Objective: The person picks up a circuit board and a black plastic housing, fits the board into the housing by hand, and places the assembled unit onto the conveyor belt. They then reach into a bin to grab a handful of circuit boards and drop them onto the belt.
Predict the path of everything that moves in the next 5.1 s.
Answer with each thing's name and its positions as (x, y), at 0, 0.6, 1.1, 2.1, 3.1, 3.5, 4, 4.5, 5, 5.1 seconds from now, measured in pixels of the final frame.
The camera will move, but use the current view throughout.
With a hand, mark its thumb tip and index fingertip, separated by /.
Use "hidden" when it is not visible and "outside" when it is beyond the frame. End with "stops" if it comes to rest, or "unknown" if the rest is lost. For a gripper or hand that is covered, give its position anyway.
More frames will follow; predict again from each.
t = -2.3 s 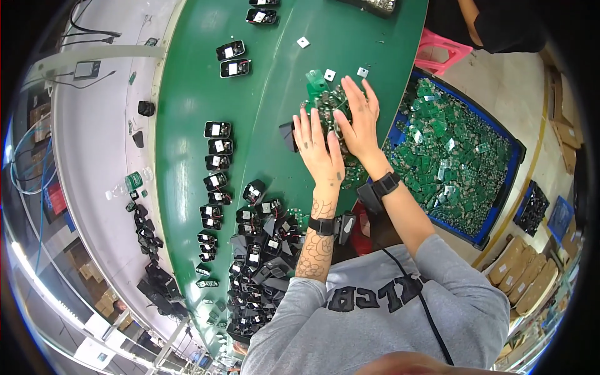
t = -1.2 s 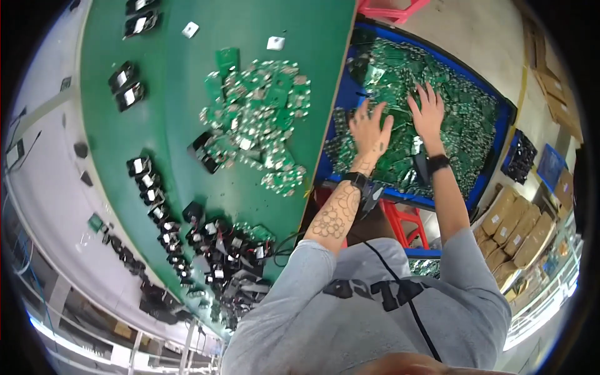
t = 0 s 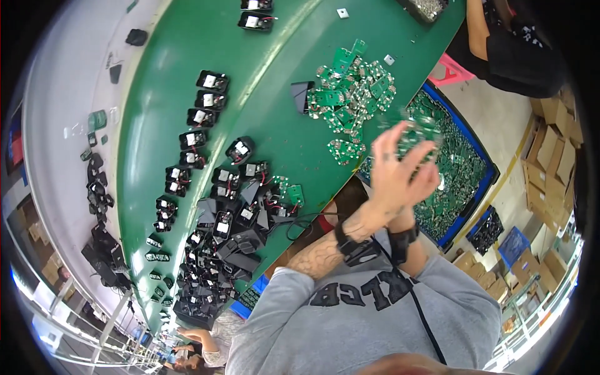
black plastic housing: hidden hidden hidden hidden hidden (161, 223) (161, 223) (161, 223) (157, 236) (158, 246)
green circuit board: hidden hidden hidden hidden hidden (277, 17) (273, 17) (295, 16) (185, 217) (174, 272)
flat black plastic cover: (301, 97) (301, 97) (289, 86) (316, 64) stops
handful of green circuit boards: (417, 142) (288, 125) (296, 136) (296, 136) (296, 136) (296, 136) (296, 136) hidden hidden hidden
handful of green circuit boards: hidden hidden hidden (397, 138) (435, 95) (362, 42) (365, 31) hidden hidden hidden
left hand: (425, 167)/(426, 142) (292, 142)/(274, 124) (292, 89)/(278, 70) (403, 120)/(396, 103) (445, 117)/(446, 106) (354, 50)/(332, 29) (231, 250)/(222, 233) (168, 237)/(166, 234) (155, 239)/(150, 235) (153, 252)/(146, 243)
right hand: (422, 165)/(417, 138) (306, 138)/(310, 117) (343, 136)/(348, 121) (411, 133)/(418, 120) (432, 120)/(435, 106) (372, 29)/(367, 23) (281, 21)/(285, 11) (308, 14)/(307, 2) (226, 158)/(215, 137) (201, 207)/(191, 191)

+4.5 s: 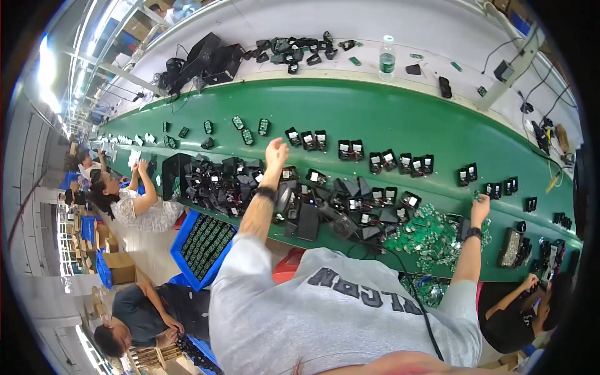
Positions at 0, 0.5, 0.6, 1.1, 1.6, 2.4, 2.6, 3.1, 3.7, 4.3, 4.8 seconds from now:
black plastic housing: (293, 137) (290, 135) (312, 148) (396, 220) (400, 225) (400, 223) (402, 225) (406, 232) (407, 249) (423, 263) (419, 250)
green circuit board: (476, 196) (421, 199) (405, 204) (420, 256) (413, 256) (408, 251) (408, 257) (412, 268) (416, 283) (435, 307) (431, 292)
left hand: (284, 145)/(280, 140) (291, 135)/(289, 128) (314, 147)/(314, 136) (403, 228)/(410, 209) (404, 244)/(412, 205) (396, 240)/(410, 213) (394, 245)/(413, 221) (391, 252)/(418, 240) (400, 269)/(416, 245) (417, 286)/(432, 242) (412, 273)/(431, 239)
right hand: (475, 198)/(481, 194) (433, 206)/(436, 194) (418, 204)/(419, 193) (427, 233)/(425, 221) (421, 236)/(426, 226) (402, 245)/(398, 238) (403, 247)/(398, 241) (406, 251)/(398, 251) (402, 266)/(420, 261) (416, 292)/(432, 279) (418, 279)/(434, 271)

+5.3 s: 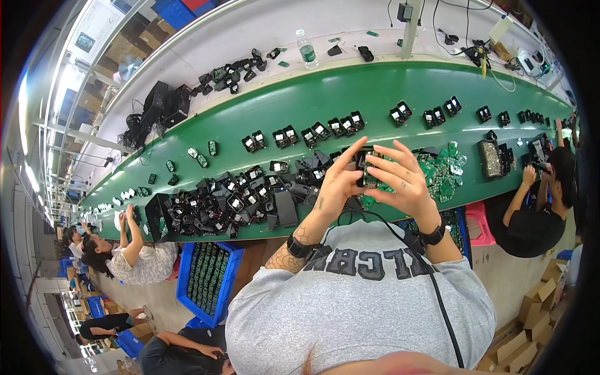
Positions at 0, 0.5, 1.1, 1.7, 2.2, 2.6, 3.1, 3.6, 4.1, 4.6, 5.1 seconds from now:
black plastic housing: (366, 166) (356, 160) (360, 163) (398, 162) (402, 167) (409, 170) (374, 162) (231, 153) stops
black plastic housing: (249, 143) (249, 143) (249, 143) (249, 143) (249, 143) (249, 143) (249, 143) (249, 143) (249, 143) (242, 131) (332, 141)
green circuit board: (370, 167) (358, 158) (361, 163) (399, 163) (402, 167) (409, 170) (373, 162) (231, 153) stops
green circuit board: hidden hidden hidden hidden hidden hidden hidden hidden hidden (463, 155) (380, 146)
left hand: (362, 172)/(361, 139) (362, 181)/(351, 140) (366, 182)/(362, 146) (362, 181)/(358, 148) (365, 186)/(363, 148) (370, 188)/(370, 152) (351, 180)/(348, 147) (233, 161)/(223, 151) (242, 143)/(237, 139) (257, 144)/(249, 138) (327, 162)/(327, 145)
right hand: (371, 190)/(372, 170) (365, 186)/(360, 168) (364, 170)/(359, 151) (357, 174)/(355, 152) (363, 175)/(360, 153) (368, 178)/(366, 155) (373, 165)/(374, 147) (428, 169)/(435, 162) (438, 170)/(449, 161) (460, 159)/(460, 159) (389, 153)/(384, 146)

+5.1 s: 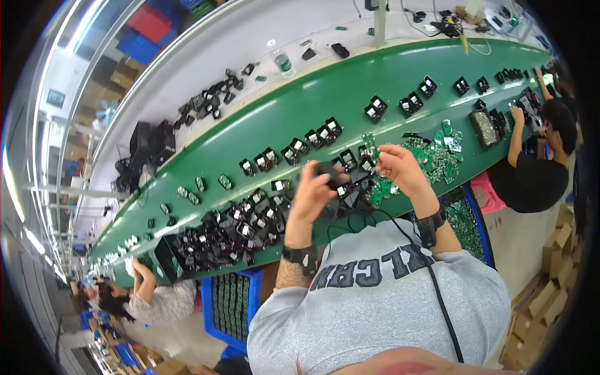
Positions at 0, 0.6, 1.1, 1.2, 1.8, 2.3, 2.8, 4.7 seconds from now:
black plastic housing: (327, 175) (356, 179) (350, 178) (350, 178) (364, 174) (390, 173) (412, 171) (424, 179)
green circuit board: (371, 148) (370, 169) (369, 176) (363, 175) (366, 172) (366, 168) (393, 169) (407, 175)
left hand: (322, 178)/(318, 160) (365, 185)/(355, 162) (360, 183)/(349, 161) (359, 182)/(348, 160) (368, 181)/(359, 160) (371, 172)/(357, 150) (394, 173)/(394, 150) (405, 184)/(410, 159)
right hand: (382, 154)/(376, 147) (384, 168)/(373, 161) (377, 176)/(368, 168) (376, 181)/(369, 169) (378, 178)/(377, 167) (379, 182)/(378, 176) (399, 180)/(399, 175) (412, 182)/(415, 177)

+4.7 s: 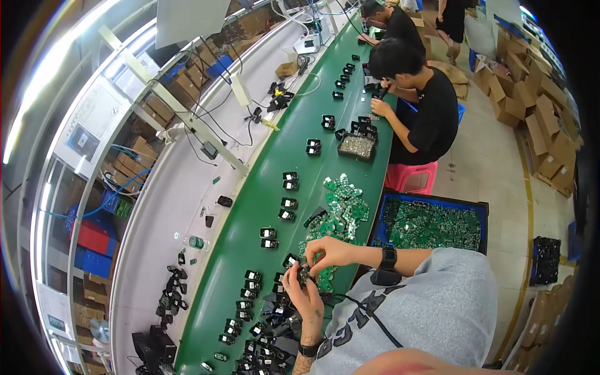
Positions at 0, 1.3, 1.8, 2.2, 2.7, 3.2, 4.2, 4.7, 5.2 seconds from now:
black plastic housing: (303, 275) (311, 275) (305, 278) (296, 276) (297, 276) (300, 273) (306, 268) (317, 259) (284, 254)
green circuit board: (304, 274) (312, 269) (311, 269) (302, 278) (301, 276) (300, 273) (306, 268) (317, 259) (284, 255)
left hand: (306, 281)/(293, 264) (309, 280)/(302, 262) (307, 286)/(298, 266) (302, 281)/(288, 263) (306, 283)/(284, 264) (307, 277)/(286, 261) (305, 280)/(286, 262) outside (244, 357)/(240, 355)
right hand: (312, 274)/(313, 268) (332, 279)/(318, 274) (325, 282)/(309, 271) (312, 293)/(297, 280) (315, 289)/(302, 281) (302, 278)/(287, 263) (309, 272)/(297, 263) (321, 251)/(314, 245) (285, 255)/(281, 249)

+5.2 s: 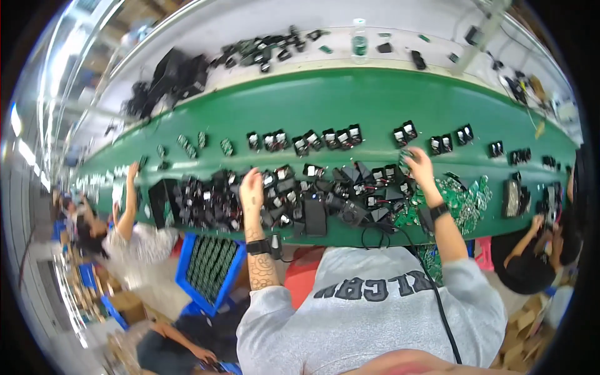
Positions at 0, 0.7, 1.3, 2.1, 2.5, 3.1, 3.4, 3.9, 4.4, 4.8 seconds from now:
black plastic housing: (407, 160) (376, 141) stops
black plastic housing: (253, 141) (241, 152) (378, 201) (406, 201) (405, 214) (404, 216) (411, 218) (424, 216) (419, 222) (422, 226)
green circuit board: (406, 160) (376, 141) stops
green circuit board: hidden hidden hidden (424, 217) (418, 218) (427, 227) (430, 227) (445, 234) (448, 228) (448, 226)
left hand: (258, 178)/(256, 171) (239, 154)/(234, 146) (380, 213)/(380, 180) (420, 232)/(423, 195) (419, 238)/(427, 205) (416, 230)/(416, 205) (423, 234)/(422, 206) (437, 233)/(440, 207) (439, 234)/(441, 223) (440, 235)/(446, 228)
right hand: (404, 159)/(406, 151) (400, 161)/(401, 150) (447, 171)/(450, 167) (432, 215)/(429, 219) (424, 216)/(422, 220) (422, 242)/(432, 219) (434, 241)/(442, 223) (449, 240)/(453, 237) (449, 243)/(450, 240) (445, 237)/(444, 235)

